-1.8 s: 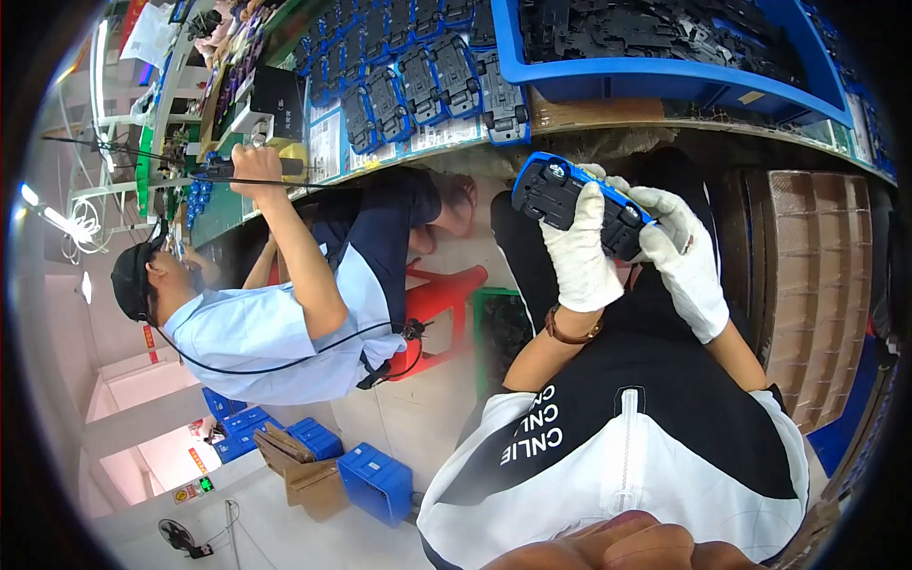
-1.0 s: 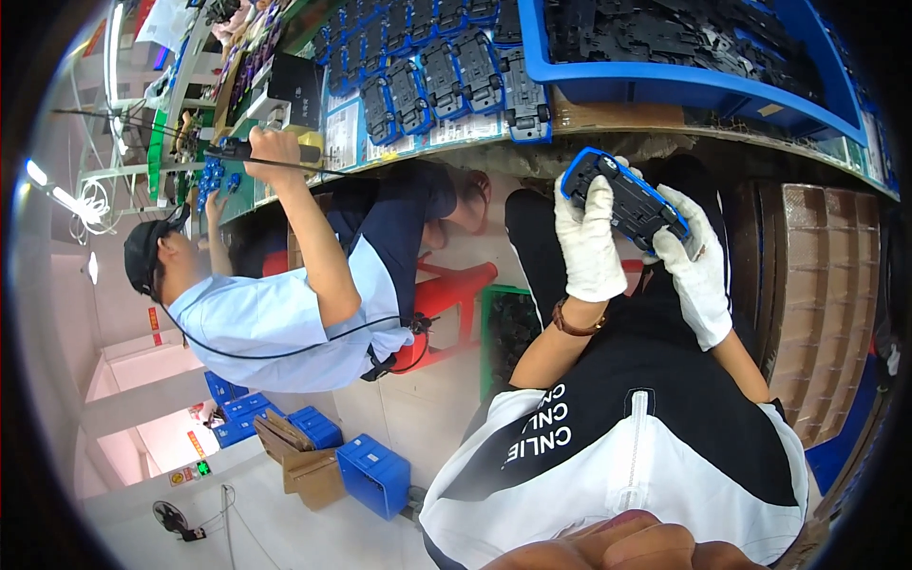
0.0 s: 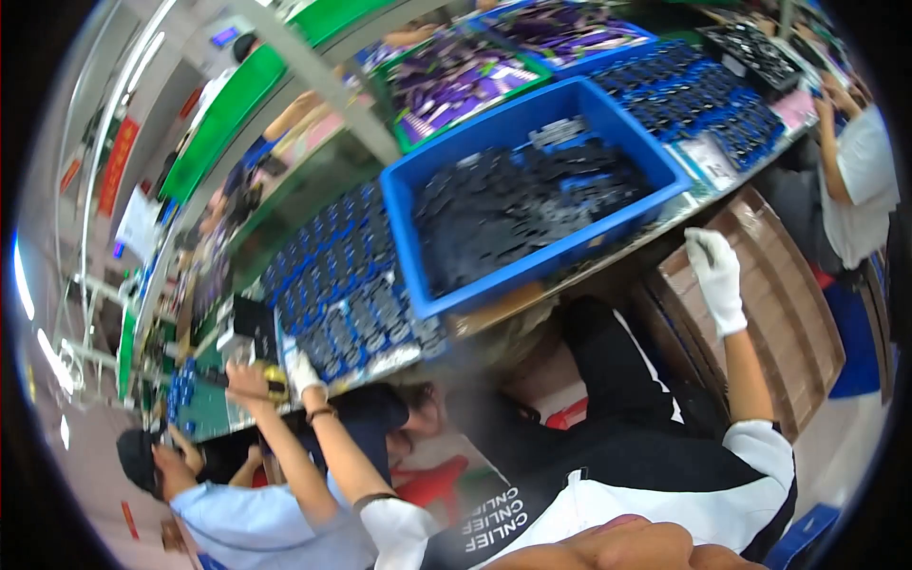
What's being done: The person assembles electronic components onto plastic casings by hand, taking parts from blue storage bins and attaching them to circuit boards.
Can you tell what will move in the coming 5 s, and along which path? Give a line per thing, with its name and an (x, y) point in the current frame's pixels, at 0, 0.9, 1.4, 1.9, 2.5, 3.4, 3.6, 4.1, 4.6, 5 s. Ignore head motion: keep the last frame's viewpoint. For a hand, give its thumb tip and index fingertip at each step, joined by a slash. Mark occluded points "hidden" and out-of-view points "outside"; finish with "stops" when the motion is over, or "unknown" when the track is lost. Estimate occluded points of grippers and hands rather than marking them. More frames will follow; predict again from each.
blue toy car body: hidden (612, 201) (469, 368) (478, 390) (480, 402) (515, 393) (494, 388) (455, 386) (457, 370) (475, 373)
black plastic chassis plate: hidden hidden hidden (579, 176) (530, 384) (543, 357) (501, 342) (445, 394) (460, 369) (474, 374)
left hand: (294, 362)/(286, 351) (569, 294)/(560, 252) (448, 373)/(464, 338) (451, 375)/(488, 335) (458, 355)/(517, 313) (483, 363)/(520, 331) (458, 364)/(500, 325) (452, 375)/(488, 325) (490, 348)/(472, 327) (489, 357)/(463, 337)
right hand: (688, 246)/(688, 233) (665, 241)/(668, 227) (584, 159)/(585, 138) (581, 158)/(575, 154) (567, 357)/(589, 338) (565, 356)/(554, 320) (565, 329)/(552, 300) (530, 381)/(510, 350) (533, 362)/(513, 327) (541, 375)/(532, 337)

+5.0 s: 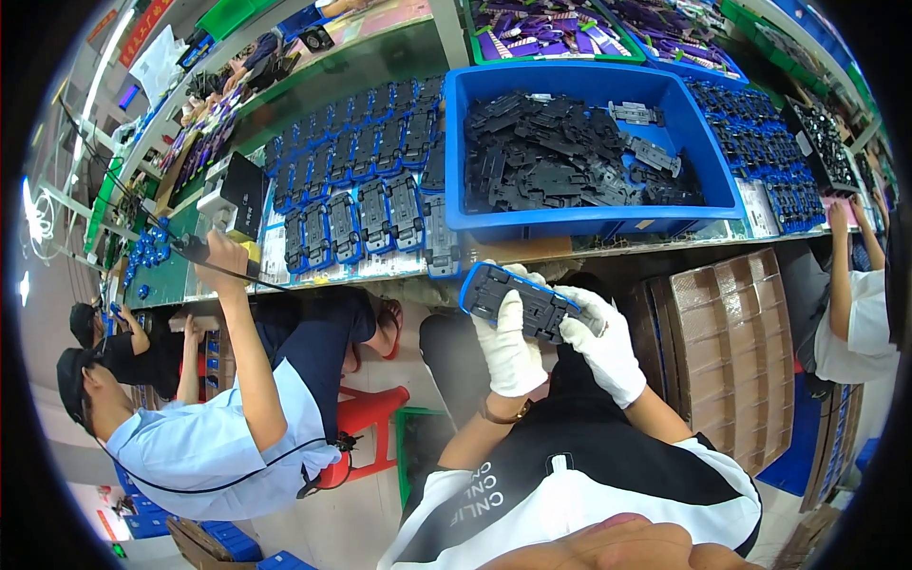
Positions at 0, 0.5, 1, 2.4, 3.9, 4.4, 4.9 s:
blue toy car body: (524, 305) (518, 295) (511, 300) (515, 307) (298, 239) stops
black plastic chassis plate: (523, 306) (518, 296) (511, 301) (515, 307) (298, 239) stops
blue toy car body: hidden hidden hidden hidden hidden (582, 253) (508, 306)
left hand: (516, 296)/(492, 268) (502, 285)/(483, 265) (489, 292)/(470, 278) (510, 306)/(465, 289) (333, 238)/(324, 220) (541, 248)/(559, 224) (459, 302)/(486, 280)
right hand: (561, 332)/(557, 292) (550, 334)/(554, 285) (541, 336)/(543, 292) (560, 328)/(554, 296) (782, 227)/(787, 225) (649, 280)/(640, 257) (641, 132)/(629, 112)

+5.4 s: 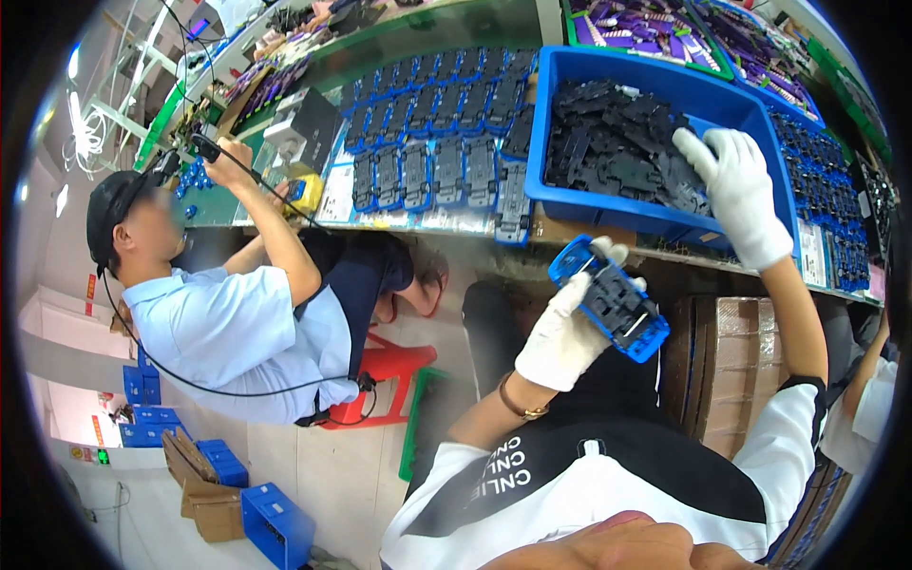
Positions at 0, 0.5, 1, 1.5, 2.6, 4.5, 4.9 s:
blue toy car body: (608, 299) (609, 301) (592, 282) (583, 272) (430, 228) hidden hidden
black plastic chassis plate: (701, 160) (648, 265) (598, 279) (583, 272) (427, 229) hidden hidden
blue toy car with black underside: (514, 202) (514, 202) (514, 202) (514, 202) (514, 202) (483, 176) (451, 171)
blue toy car with black underside: (482, 171) (482, 171) (482, 171) (482, 171) (482, 171) (452, 167) hidden
blue toy car with black underside: (449, 171) (449, 171) (449, 171) (449, 171) (449, 171) (424, 175) hidden
blue toy car with black underside: (416, 175) (416, 175) (416, 175) (416, 175) (416, 175) (398, 176) hidden
blue toy car with black underside: (388, 177) (388, 177) (388, 177) (388, 177) (388, 177) (369, 180) hidden
left hand: (579, 277)/(602, 242) (587, 280)/(604, 247) (536, 273)/(590, 239) (582, 262)/(568, 232) (422, 221)/(406, 210) (498, 200)/(481, 171) (465, 190)/(458, 167)
right hand: (714, 165)/(689, 133) (654, 281)/(641, 238) (612, 313)/(612, 255) (619, 305)/(628, 255) (594, 295)/(596, 256) (662, 324)/(659, 311) (672, 325)/(674, 312)

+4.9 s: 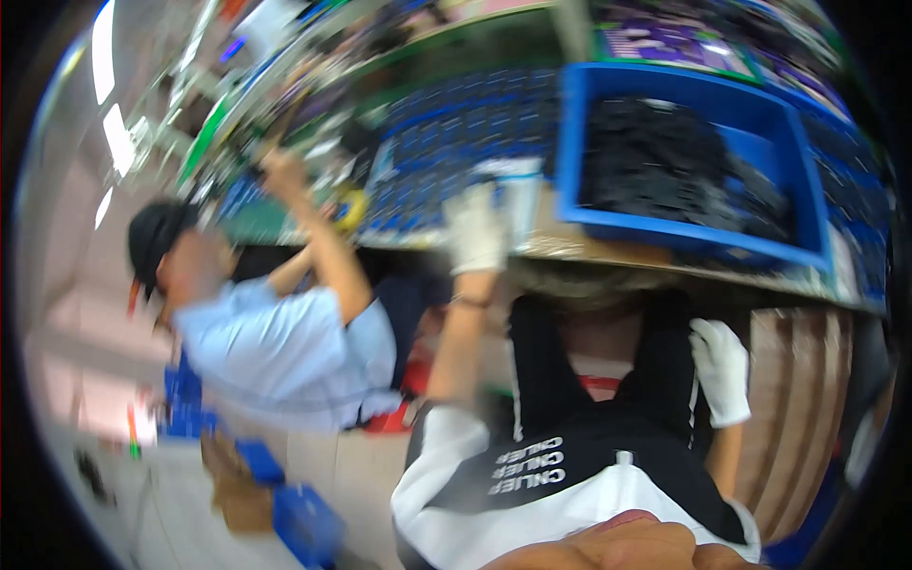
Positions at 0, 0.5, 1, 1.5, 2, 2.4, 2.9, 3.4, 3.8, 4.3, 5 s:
blue toy car body: hidden hidden hidden hidden (626, 274) (586, 295) (602, 314) (595, 319) (595, 322) (591, 302) (588, 301)
black plastic chassis plate: hidden hidden hidden hidden hidden hidden (669, 104) (654, 256) (639, 276) (600, 304) (590, 301)
left hand: (492, 214)/(485, 192) (504, 216)/(485, 187) (537, 213)/(535, 193) (512, 208)/(516, 195) (603, 266)/(612, 242) (554, 283)/(565, 263) (567, 296)/(590, 273) (554, 303)/(579, 267) (558, 303)/(581, 272) (532, 299)/(581, 266) (572, 292)/(572, 273)
right hand: (698, 339)/(699, 327) (759, 336)/(762, 324) (851, 286)/(863, 280) (869, 281)/(873, 281) (678, 323)/(677, 302) (681, 145)/(687, 144) (693, 115)/(696, 115) (631, 283)/(637, 261) (635, 299)/(618, 273) (614, 342)/(613, 300) (614, 331)/(623, 286)

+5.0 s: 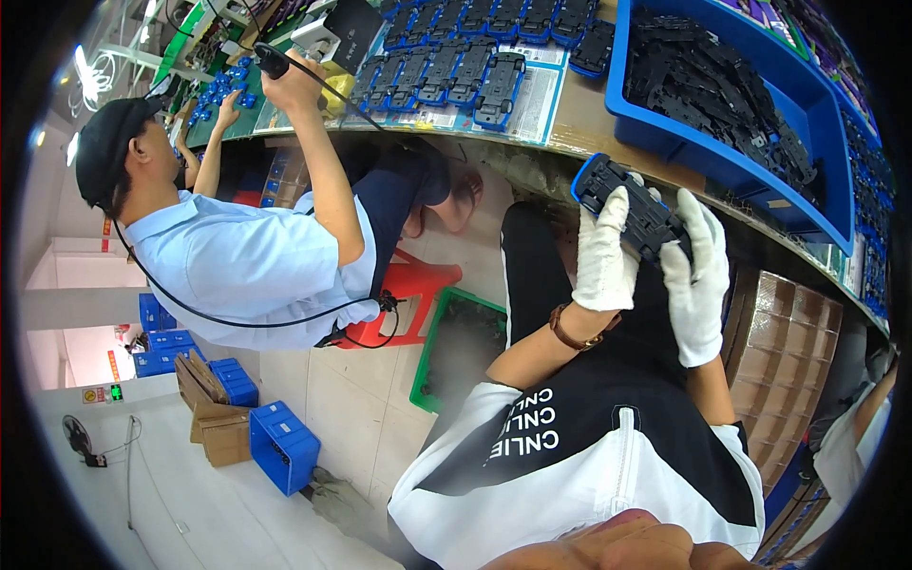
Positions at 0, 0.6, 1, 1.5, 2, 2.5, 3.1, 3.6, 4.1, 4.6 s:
blue toy car body: (630, 211) (628, 213) (535, 160) (554, 82) (530, 90) stops
black plastic chassis plate: (631, 211) (627, 214) (530, 160) (554, 81) (531, 89) stops
blue toy car body: hidden hidden hidden hidden hidden (873, 292) (692, 199) (720, 245) (694, 245) (682, 222)
black plastic chassis plate: hidden hidden hidden hidden hidden hidden hidden (791, 159) (735, 211) (690, 222)
left hand: (620, 194)/(617, 175) (624, 201)/(611, 174) (513, 142)/(518, 129) (549, 81)/(537, 70) (515, 83)/(504, 62) (721, 209)/(721, 175) (666, 182)/(677, 162) (692, 217)/(710, 185) (671, 211)/(691, 189) (617, 202)/(673, 178)
right hand: (661, 249)/(676, 201) (660, 250)/(668, 204) (666, 255)/(674, 210) (688, 276)/(688, 254) (861, 299)/(870, 301) (868, 281)/(873, 280) (801, 149)/(811, 138) (791, 170)/(783, 167) (740, 233)/(760, 182) (696, 263)/(712, 216)

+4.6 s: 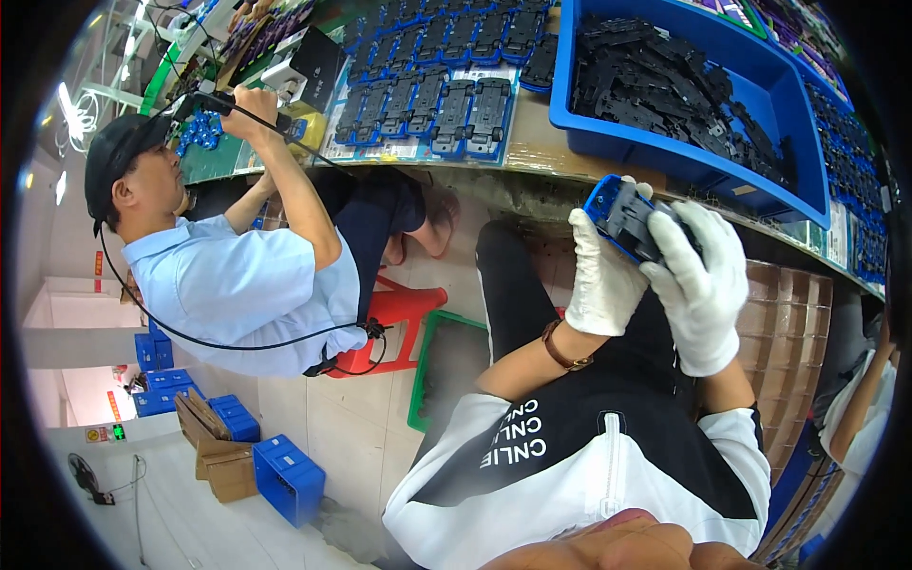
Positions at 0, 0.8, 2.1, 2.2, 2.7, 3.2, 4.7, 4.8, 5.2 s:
blue toy car body: (634, 225) (608, 218) (561, 218) (548, 207) (523, 131) stops
black plastic chassis plate: (641, 224) (608, 220) (561, 218) (548, 207) (523, 128) stops
blue toy car body: hidden hidden hidden hidden hidden hidden (640, 203) (639, 207) (669, 246)
black plastic chassis plate: hidden hidden hidden hidden hidden hidden (750, 124) (744, 119) (764, 164)
left hand: (567, 213)/(627, 182) (596, 202)/(594, 181) (555, 191)/(550, 172) (543, 178)/(541, 164) (512, 181)/(492, 162) (541, 174)/(527, 141) (584, 170)/(622, 161) (590, 172)/(629, 164) (624, 199)/(667, 186)
right hand: (656, 263)/(664, 215) (635, 268)/(658, 217) (587, 256)/(583, 250) (568, 245)/(565, 248) (524, 158)/(515, 164) (566, 211)/(555, 191) (761, 147)/(763, 119) (764, 145)/(765, 118) (796, 174)/(773, 177)

